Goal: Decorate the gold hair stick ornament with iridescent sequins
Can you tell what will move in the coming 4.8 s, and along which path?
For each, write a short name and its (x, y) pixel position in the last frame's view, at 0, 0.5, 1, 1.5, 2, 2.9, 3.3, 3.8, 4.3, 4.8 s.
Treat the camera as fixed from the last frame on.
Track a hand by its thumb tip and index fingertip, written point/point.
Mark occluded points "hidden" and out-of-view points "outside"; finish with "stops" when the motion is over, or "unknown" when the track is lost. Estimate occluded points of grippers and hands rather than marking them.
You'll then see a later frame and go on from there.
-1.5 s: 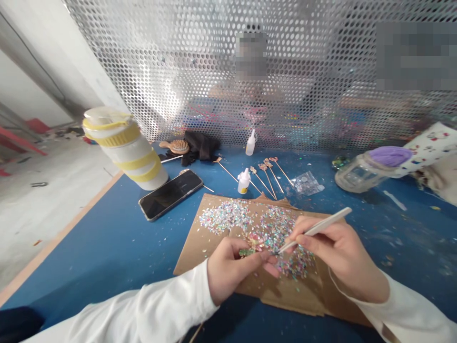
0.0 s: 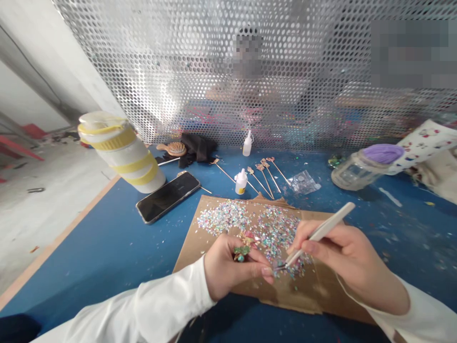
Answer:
gold hair stick with flower ornament: (244, 247) (245, 247) (245, 248) (239, 239) (235, 229) (243, 239) (245, 246) (249, 255) (254, 268) (250, 260)
white tweezers: (318, 234) (314, 235) (308, 233) (315, 224) (295, 200) (289, 231) (291, 217) (293, 206) (284, 220) (296, 219)
brown cardboard sheet with sequins: (271, 257) (271, 257) (271, 257) (271, 257) (273, 256) (263, 272) (271, 270) (272, 282) (272, 284) (275, 272)
left hand: (275, 271)/(277, 279) (275, 270)/(277, 278) (274, 271)/(275, 278) (266, 252)/(267, 260) (256, 232)/(256, 239) (264, 244)/(264, 255) (268, 253)/(268, 264) (272, 263)/(274, 275) (274, 274)/(282, 288) (267, 264)/(276, 277)
right hand: (299, 240)/(296, 252) (295, 240)/(295, 254) (291, 238)/(292, 249) (300, 229)/(299, 238) (302, 201)/(294, 199) (293, 237)/(299, 240) (294, 215)/(290, 219) (299, 208)/(284, 201) (282, 222)/(281, 225) (297, 216)/(283, 216)

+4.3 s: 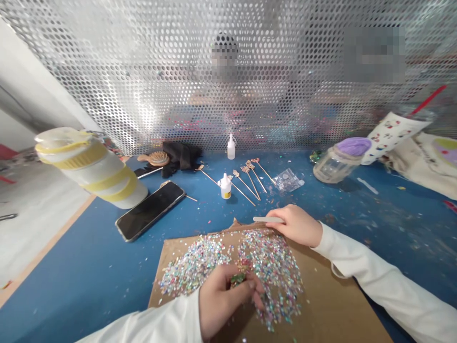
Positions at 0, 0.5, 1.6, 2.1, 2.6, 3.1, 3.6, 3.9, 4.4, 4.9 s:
gold hair stick with flower ornament: (241, 274) (237, 267) (237, 269) (237, 269) (237, 268) (237, 268) (236, 268) (236, 267) (236, 267) (236, 262)
white tweezers: (271, 220) (281, 218) (275, 262) (281, 264) (280, 253) (281, 247) (282, 242) (283, 255) (283, 260) (282, 259)
brown cardboard sheet with sequins: (262, 288) (264, 274) (261, 269) stops
left hand: (260, 278)/(269, 292) (254, 268)/(263, 281) (254, 269)/(263, 289) (254, 269)/(262, 287) (255, 269)/(262, 286) (254, 268)/(261, 284) (253, 268)/(261, 284) (253, 267)/(261, 282) (253, 268)/(261, 283) (252, 265)/(260, 277)
right hand: (269, 222)/(268, 225) (283, 214)/(269, 216) (293, 248)/(259, 230) (307, 253)/(266, 235) (303, 244)/(266, 227) (302, 238)/(268, 224) (305, 234)/(268, 221) (307, 242)/(265, 233) (309, 248)/(265, 236) (309, 245)/(264, 234)

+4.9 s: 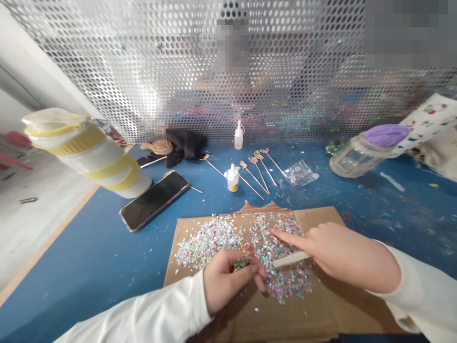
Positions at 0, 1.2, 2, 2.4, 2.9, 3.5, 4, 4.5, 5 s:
gold hair stick with flower ornament: (243, 259) (242, 259) (243, 259) (241, 260) (242, 259) (241, 259) (240, 258) (225, 231) (227, 231)
white tweezers: (293, 258) (295, 259) (290, 276) (294, 255) (299, 255) (303, 237) (301, 223) (321, 177) (299, 198)
left hand: (261, 264)/(270, 277) (262, 263)/(271, 274) (261, 264)/(270, 277) (261, 263)/(269, 277) (262, 264)/(269, 278) (261, 262)/(268, 277) (260, 260)/(266, 276) (232, 233)/(249, 247) (234, 231)/(248, 247)
right hand: (324, 245)/(273, 230) (327, 248)/(275, 231) (317, 258)/(269, 245) (312, 244)/(294, 251) (328, 245)/(284, 233) (331, 233)/(288, 223) (320, 220)/(293, 215) (307, 184)/(303, 194) (282, 205)/(279, 207)

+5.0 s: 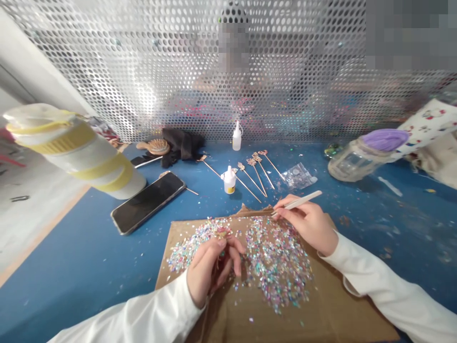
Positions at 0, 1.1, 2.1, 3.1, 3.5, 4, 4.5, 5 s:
white tweezers: (297, 203) (294, 210) (300, 209) (297, 212) (298, 213) (292, 217) (286, 223) (287, 225)
left hand: (230, 237)/(243, 253) (230, 237)/(245, 255) (230, 236)/(245, 255) (229, 239)/(246, 259) (229, 237)/(246, 254) (225, 230)/(237, 239) (225, 231)/(237, 240) unknown
right hand: (279, 209)/(276, 212) (276, 217)/(274, 222) (280, 214)/(277, 219) (278, 218)/(275, 221) (278, 218)/(274, 220) (272, 227)/(272, 228) (266, 234)/(264, 235) (268, 231)/(264, 234)

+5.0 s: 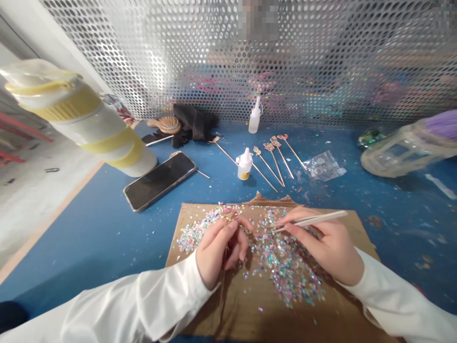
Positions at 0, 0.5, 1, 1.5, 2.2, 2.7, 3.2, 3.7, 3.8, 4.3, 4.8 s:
gold hair stick with flower ornament: (231, 216) (231, 217) (230, 216) (230, 216) (229, 216) (231, 216) (231, 217) (231, 217) (231, 217) (236, 227) (242, 234)
white tweezers: (311, 221) (311, 222) (310, 224) (310, 224) (318, 224) (319, 264) (319, 262) (318, 260) (317, 260) (325, 221) (328, 241)
right hand: (287, 224)/(282, 227) (288, 223)/(281, 226) (286, 225)/(281, 228) (286, 225)/(281, 229) (292, 224)/(286, 227) (292, 259)/(285, 262) (290, 259)/(283, 264) (290, 257)/(283, 261) (290, 257)/(284, 261) (306, 223)/(298, 232) (311, 241)/(306, 246)

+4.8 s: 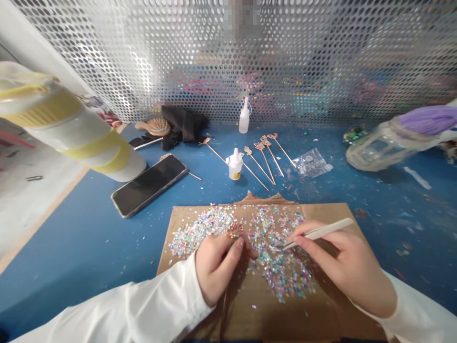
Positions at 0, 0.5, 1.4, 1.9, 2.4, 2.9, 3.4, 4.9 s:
gold hair stick with flower ornament: (233, 233) (246, 241) (252, 253) (248, 246) (248, 246) (246, 243) (249, 244) (255, 248)
white tweezers: (316, 234) (317, 248) (319, 251) (318, 248) (315, 237) (311, 229) (306, 227) (319, 218)
left hand: (246, 239)/(260, 254) (253, 251)/(268, 257) (257, 264)/(271, 271) (253, 256)/(264, 271) (254, 258)/(268, 269) (252, 253)/(269, 255) (253, 255)/(272, 254) (268, 257)/(269, 255)
right hand: (300, 236)/(295, 241) (298, 250)/(294, 258) (302, 257)/(296, 265) (302, 253)/(296, 261) (300, 241)/(295, 249) (296, 231)/(292, 239) (294, 229)/(290, 235) (301, 223)/(295, 228)

